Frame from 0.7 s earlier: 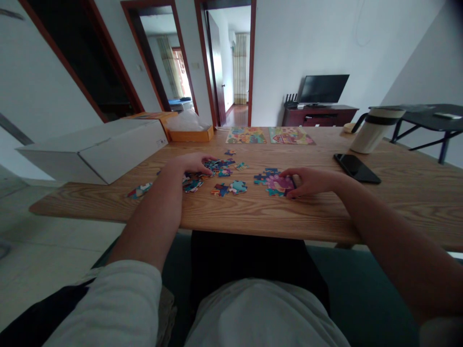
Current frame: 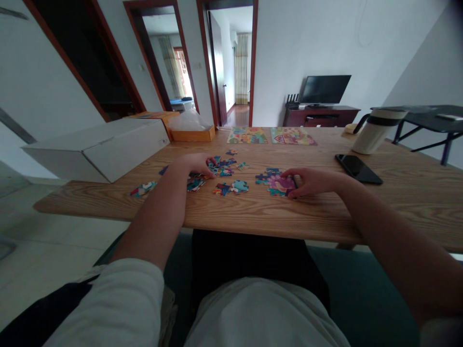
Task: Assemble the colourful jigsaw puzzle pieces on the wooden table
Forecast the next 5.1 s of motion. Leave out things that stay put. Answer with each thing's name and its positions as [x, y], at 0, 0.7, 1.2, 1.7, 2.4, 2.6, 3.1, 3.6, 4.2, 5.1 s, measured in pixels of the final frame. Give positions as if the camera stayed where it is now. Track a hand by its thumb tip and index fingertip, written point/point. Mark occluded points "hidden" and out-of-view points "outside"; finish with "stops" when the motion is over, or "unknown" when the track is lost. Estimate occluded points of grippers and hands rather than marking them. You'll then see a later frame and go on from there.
dark blue and orange puzzle piece: hidden [212, 165] [213, 163] [220, 148] [232, 170] [231, 170] [239, 165] [254, 165] [256, 176] [255, 175]

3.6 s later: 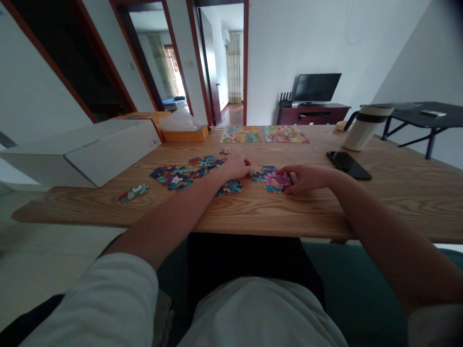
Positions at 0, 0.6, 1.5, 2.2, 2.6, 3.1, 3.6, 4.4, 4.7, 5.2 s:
dark blue and orange puzzle piece: [247, 165] [249, 175] stops
orange and turquoise puzzle piece: hidden hidden hidden hidden [217, 178] [217, 178] [217, 178] [217, 173] [211, 154] [223, 150]
left hand: [249, 168]/[249, 168] [254, 181]/[257, 176] [252, 181]/[254, 179] [254, 178]/[254, 180] [234, 168]/[235, 164] [231, 194]/[234, 183] [225, 163]/[223, 160] [216, 180]/[213, 172] [216, 160]/[213, 156] [217, 155]/[225, 152]

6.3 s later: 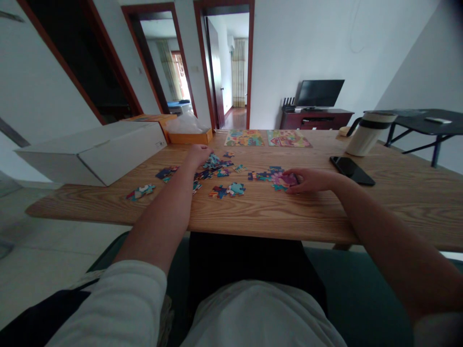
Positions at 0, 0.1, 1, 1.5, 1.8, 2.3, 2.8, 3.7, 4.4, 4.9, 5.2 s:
orange and turquoise puzzle piece: [213, 160] [220, 168] [225, 173] stops
dark teal puzzle piece: hidden hidden hidden [172, 170] [182, 168] [200, 151] [269, 159] [281, 172] [281, 172] [281, 174] [284, 171]
left hand: [213, 151]/[214, 155] [220, 159]/[218, 163] [168, 176]/[164, 172] unknown
right hand: [288, 192]/[279, 176] [287, 192]/[280, 176] [288, 192]/[280, 178] [289, 192]/[280, 178] [288, 192]/[280, 178] [288, 193]/[278, 176] [284, 186]/[275, 173] [284, 167]/[284, 167] [286, 169]/[284, 169] [283, 175]/[286, 174] [286, 170]/[290, 170]

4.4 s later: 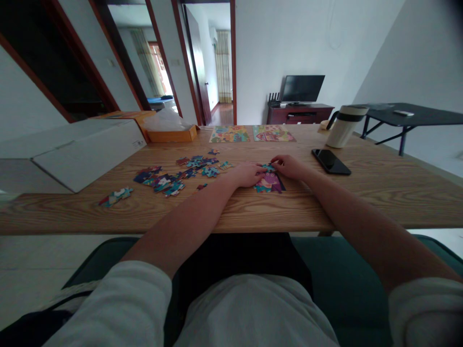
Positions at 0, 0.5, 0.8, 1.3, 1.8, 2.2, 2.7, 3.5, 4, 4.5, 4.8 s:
right hand: [272, 165]/[270, 164] [269, 170]/[272, 169] [271, 165]/[275, 165] [271, 165]/[274, 163] [270, 167]/[268, 162] [272, 162]/[265, 159] [263, 163]/[268, 161] [266, 169]/[266, 169] [267, 172]/[266, 172] stops

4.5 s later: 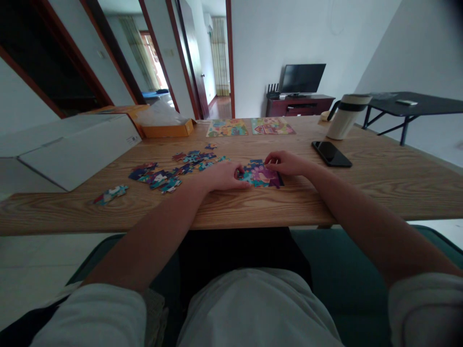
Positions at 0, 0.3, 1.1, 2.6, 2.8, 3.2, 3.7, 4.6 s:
light turquoise puzzle piece: [218, 183] [218, 183] [218, 183] [218, 183] [218, 183] [219, 180] [237, 173] [238, 181]
left hand: [252, 187]/[242, 176] [252, 189]/[242, 177] [257, 187]/[252, 182] [212, 162]/[213, 152] [213, 178]/[207, 173] [220, 190]/[217, 177] [235, 173]/[229, 172] [237, 180]/[232, 182]
right hand: [267, 167]/[265, 167] [266, 168]/[265, 168] [267, 168]/[265, 167] [276, 154]/[276, 157] [276, 156]/[277, 158] [276, 158]/[278, 159] stops

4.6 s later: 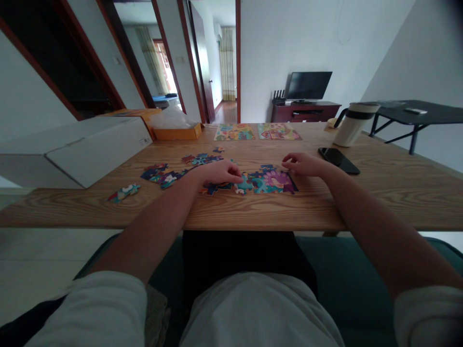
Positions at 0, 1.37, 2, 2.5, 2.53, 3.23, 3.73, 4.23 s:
light turquoise puzzle piece: [244, 184] [258, 185] stops
navy blue puzzle piece: hidden hidden hidden [202, 167] [202, 167] [206, 147] [192, 161] hidden
left hand: [243, 183]/[238, 184] [194, 161]/[195, 164] [210, 165]/[209, 154] [209, 167]/[207, 154] [209, 167]/[207, 155] [207, 152]/[204, 142] [198, 166]/[196, 155] [197, 171]/[199, 157]

